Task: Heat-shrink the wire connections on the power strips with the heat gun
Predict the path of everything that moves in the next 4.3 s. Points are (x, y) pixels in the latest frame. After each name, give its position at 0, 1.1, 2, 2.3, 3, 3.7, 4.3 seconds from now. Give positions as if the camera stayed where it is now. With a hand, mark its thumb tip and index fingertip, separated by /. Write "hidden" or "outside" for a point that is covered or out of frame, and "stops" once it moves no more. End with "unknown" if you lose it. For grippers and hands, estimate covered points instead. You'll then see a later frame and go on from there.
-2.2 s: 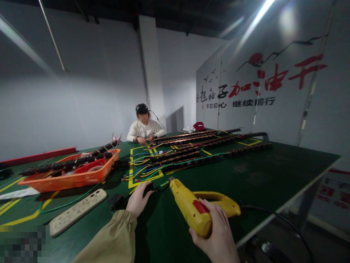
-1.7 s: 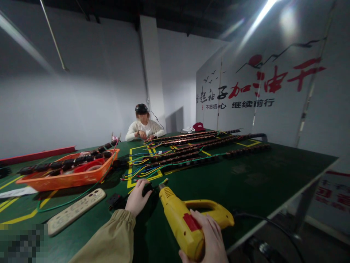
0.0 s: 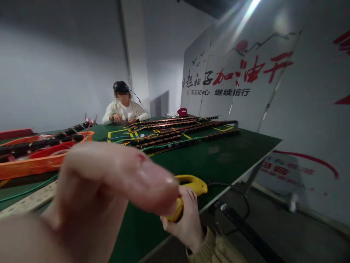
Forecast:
yellow heat gun: hidden hidden (169, 186) (162, 193) (169, 191) (163, 197) (164, 196)

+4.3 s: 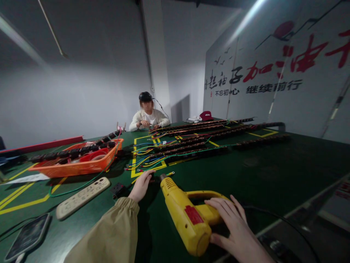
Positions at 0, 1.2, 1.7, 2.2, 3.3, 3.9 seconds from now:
yellow heat gun: (189, 214) (194, 210) (194, 210) (195, 213) (192, 207) (187, 210)
left hand: (151, 174)/(155, 172) (155, 169)/(154, 157) (46, 188)/(97, 133) (170, 178)/(148, 134) (149, 176)/(151, 173) (152, 182)/(153, 173)
right hand: (208, 235)/(204, 203) (214, 229)/(211, 203) (212, 228)/(210, 204) (211, 231)/(211, 204) (211, 225)/(209, 202) (203, 232)/(204, 205)

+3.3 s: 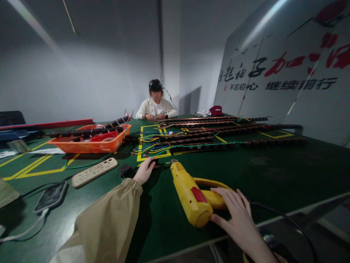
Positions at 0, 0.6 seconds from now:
right hand: (210, 212)/(211, 192) (202, 216)/(206, 194)

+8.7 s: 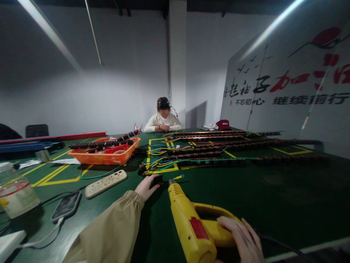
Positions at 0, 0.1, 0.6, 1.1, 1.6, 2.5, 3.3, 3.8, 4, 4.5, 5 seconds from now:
yellow heat gun: (195, 226) (198, 222) (206, 214) (198, 221) (187, 228) (203, 214) (195, 220) (189, 225) (192, 219) (193, 216) (181, 228)
right hand: (213, 253)/(220, 224) (217, 248)/(225, 217) (221, 242)/(228, 215) (211, 252)/(220, 220) outside/(210, 224) (219, 242)/(226, 213) unknown

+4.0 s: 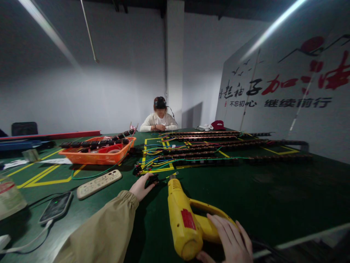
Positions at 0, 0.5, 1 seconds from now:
yellow heat gun: (186, 218) (187, 214) (175, 226)
right hand: (199, 250)/(208, 217) (199, 244)/(209, 215) (190, 256)/(199, 223)

